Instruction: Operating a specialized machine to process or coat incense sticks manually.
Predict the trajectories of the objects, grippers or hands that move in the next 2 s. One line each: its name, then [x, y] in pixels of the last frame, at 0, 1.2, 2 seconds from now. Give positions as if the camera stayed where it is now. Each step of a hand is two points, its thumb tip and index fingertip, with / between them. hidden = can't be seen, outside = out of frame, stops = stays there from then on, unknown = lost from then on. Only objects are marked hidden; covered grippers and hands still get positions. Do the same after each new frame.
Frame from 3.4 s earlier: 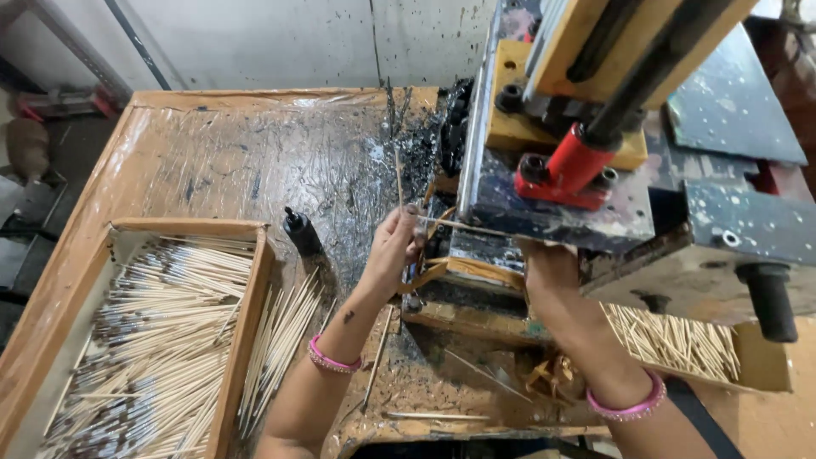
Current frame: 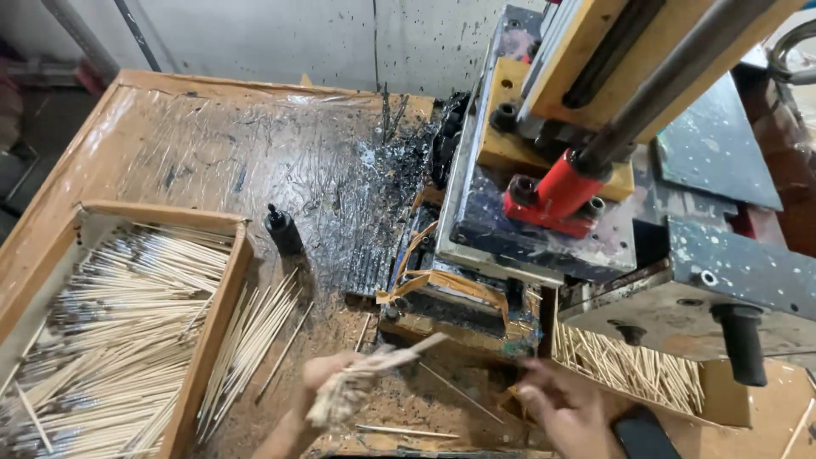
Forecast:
bundle of wooden sticks: [361, 379] [302, 340] [405, 394]
thin wooden stick: [462, 393] [442, 382] hidden
left hand: [351, 362]/[371, 367] [316, 355]/[320, 344] [388, 420]/[388, 405]
right hand: [534, 391]/[531, 367] [461, 402]/[455, 389] [442, 415]/[440, 399]

